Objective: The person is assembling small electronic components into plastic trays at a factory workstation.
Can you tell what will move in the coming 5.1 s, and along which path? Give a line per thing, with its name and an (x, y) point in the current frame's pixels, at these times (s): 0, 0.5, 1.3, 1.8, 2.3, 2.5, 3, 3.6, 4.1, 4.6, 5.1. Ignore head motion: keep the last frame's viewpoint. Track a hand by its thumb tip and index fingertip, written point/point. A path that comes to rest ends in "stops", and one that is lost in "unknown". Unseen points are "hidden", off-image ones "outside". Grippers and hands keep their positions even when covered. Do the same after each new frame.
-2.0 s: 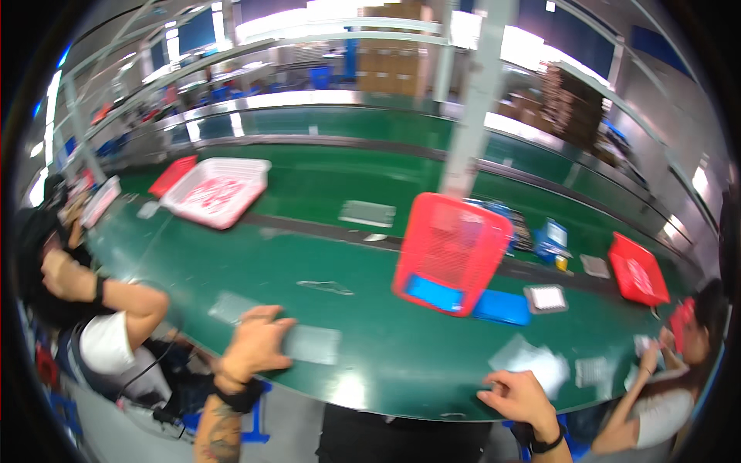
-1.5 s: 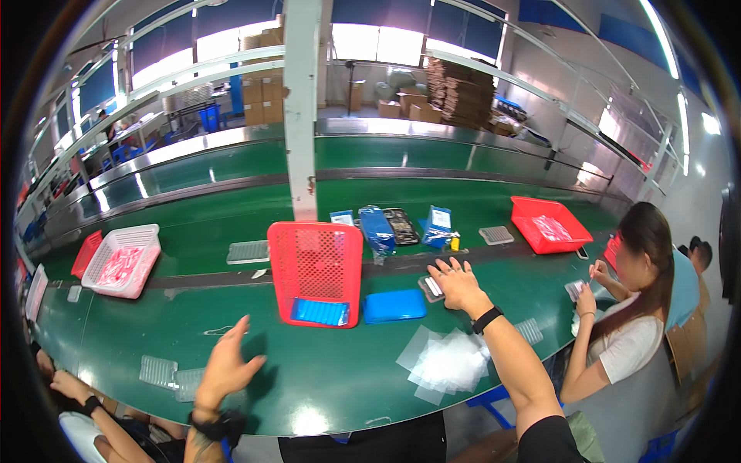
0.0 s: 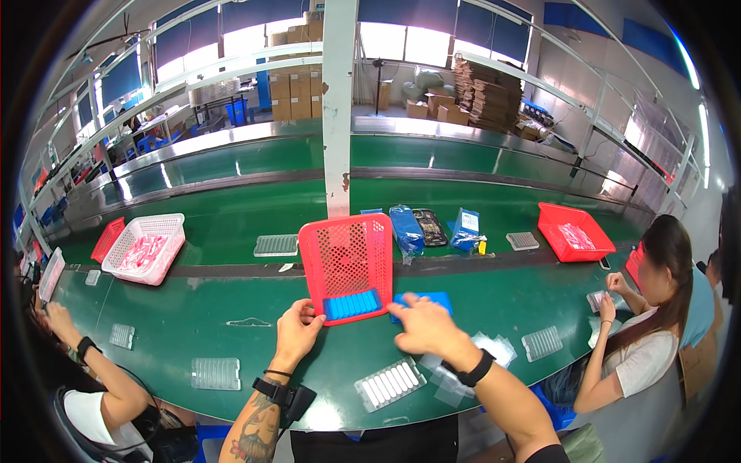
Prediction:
clear ribbed plastic tray: (390, 384) (390, 384) (390, 384) (390, 384) (390, 384) (390, 384) (390, 384) (390, 384) (390, 384) (375, 396) (384, 390)
blue adhesive film sheet: hidden (426, 305) (402, 430) (347, 403) (393, 446) (417, 442) (381, 391) (385, 392) (372, 395) (372, 393) (354, 301)
clear backing sheet: hidden hidden hidden (455, 369) (477, 367) hidden hidden hidden hidden hidden hidden
left hand: (321, 316)/(310, 306) (377, 416)/(366, 368) (398, 405)/(397, 399) (304, 409)/(300, 407) (363, 458)/(362, 457) (373, 443)/(368, 440) (347, 398)/(348, 379) (351, 404)/(349, 392) (351, 406)/(347, 395) (367, 417)/(345, 368) (368, 416)/(347, 367)
right hand: (405, 337)/(395, 307) (435, 355)/(425, 303) (397, 416)/(392, 391) (475, 354)/(469, 357) (470, 381)/(487, 361) (447, 438)/(429, 410) (398, 393)/(394, 391) (409, 393)/(407, 388) (386, 416)/(371, 398) (385, 400)/(396, 394) (363, 306)/(384, 304)

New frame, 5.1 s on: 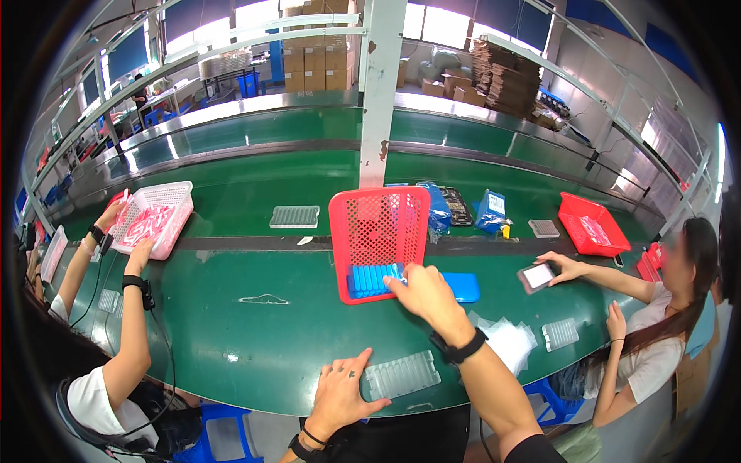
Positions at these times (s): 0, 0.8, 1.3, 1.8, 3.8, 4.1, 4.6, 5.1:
clear ribbed plastic tray: (402, 375) (561, 333) (555, 336) (593, 317) stops
clear ribbed plastic tray: (536, 277) (536, 277) (536, 277) (523, 288) (385, 380) stops
blue adhesive film sheet: hidden hidden hidden hidden (380, 374) (352, 416) (403, 407) (377, 379)
clear backing sheet: hidden hidden hidden hidden (443, 365) (490, 351) hidden hidden
left hand: (386, 402)/(366, 350) (360, 391)/(349, 349) (361, 389)/(348, 349) (361, 387)/(351, 350) (338, 383)/(335, 382) (315, 423)/(311, 422) (361, 403)/(357, 399) (338, 381)/(330, 370)
right hand: (385, 285)/(406, 284) (491, 375)/(488, 338) (555, 348)/(550, 324) (520, 298)/(516, 280) (468, 353)/(465, 354) (497, 347)/(505, 337) (436, 404)/(425, 390) (406, 373)/(405, 369)

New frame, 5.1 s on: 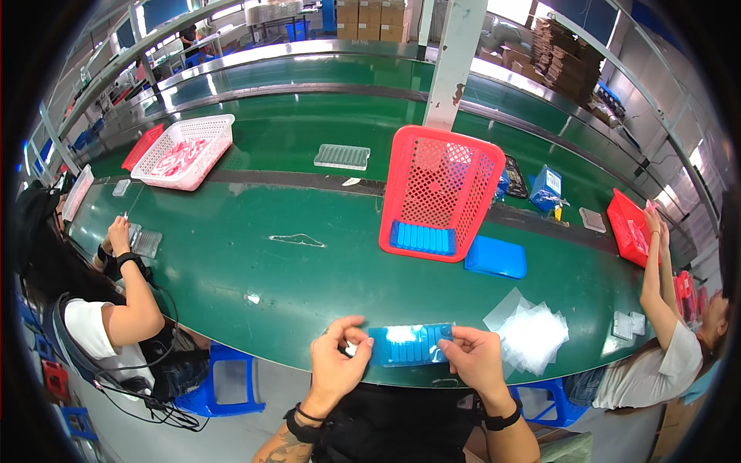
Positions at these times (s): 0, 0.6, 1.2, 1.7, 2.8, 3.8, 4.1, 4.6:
clear ribbed plastic tray: (411, 345) (411, 345) (420, 343) (416, 344) (354, 331) (601, 328) stops
blue adhesive film sheet: (410, 344) (425, 343) (420, 342) (426, 256) (425, 239) stops
left hand: (368, 340)/(361, 326) (382, 355)/(383, 341) (385, 359)/(386, 337) (395, 369)/(386, 313) (326, 354)/(331, 310) (391, 363)/(389, 342) stops
right hand: (441, 342)/(439, 337) (460, 335)/(458, 328) (467, 358)/(472, 342) (450, 256)/(465, 277) (419, 392)/(438, 331) (551, 321)/(556, 285) (509, 281)/(510, 234) (497, 281)/(491, 246)

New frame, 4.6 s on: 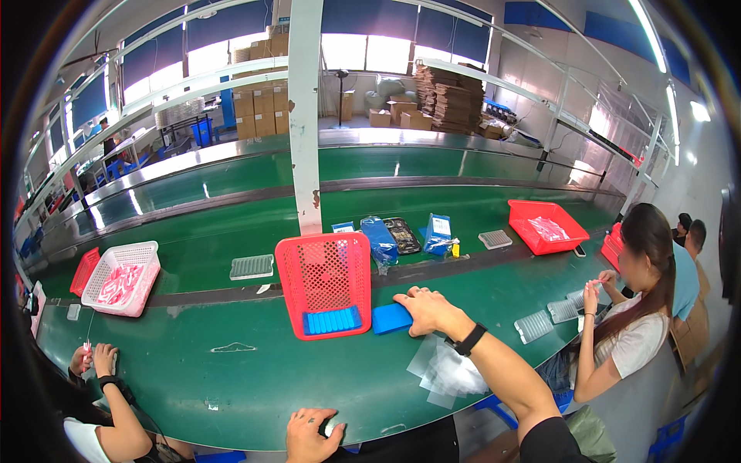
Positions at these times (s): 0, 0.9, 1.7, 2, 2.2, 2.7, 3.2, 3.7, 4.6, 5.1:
left hand: (342, 426)/(334, 414) (338, 424)/(331, 415) (336, 425)/(330, 416) (325, 422)/(320, 414) (312, 419)/(306, 412) (303, 388)/(288, 369) (294, 308)/(287, 307) (292, 312)/(285, 312) (314, 402)/(298, 386) (316, 410)/(307, 404)
right hand: (415, 331)/(400, 304) (375, 327)/(396, 292) (391, 427)/(396, 414) (384, 409)/(395, 405) (380, 408)/(390, 404) (378, 411)/(385, 402) (377, 408)/(385, 404) stops

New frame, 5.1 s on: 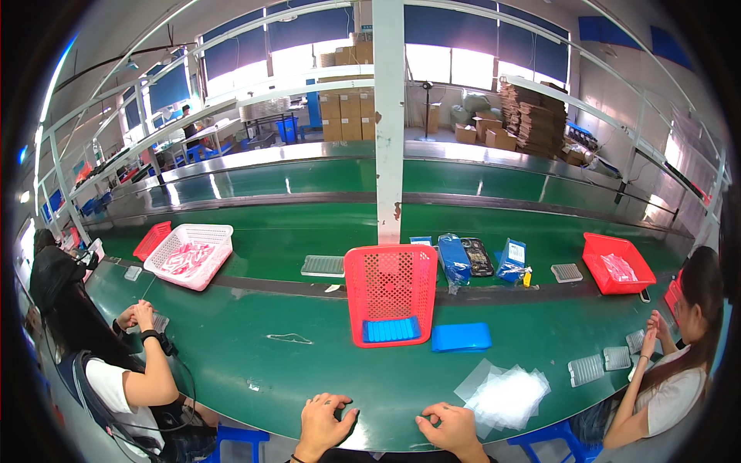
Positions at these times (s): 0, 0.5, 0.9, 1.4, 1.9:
left hand: (354, 411)/(347, 404) (354, 411)/(347, 404) (337, 406)/(341, 398) (321, 412)/(324, 419) (331, 407)/(338, 386)
right hand: (418, 420)/(425, 416) (421, 417)/(428, 412) (436, 410)/(431, 408) (446, 419)/(442, 423) (445, 411)/(448, 386)

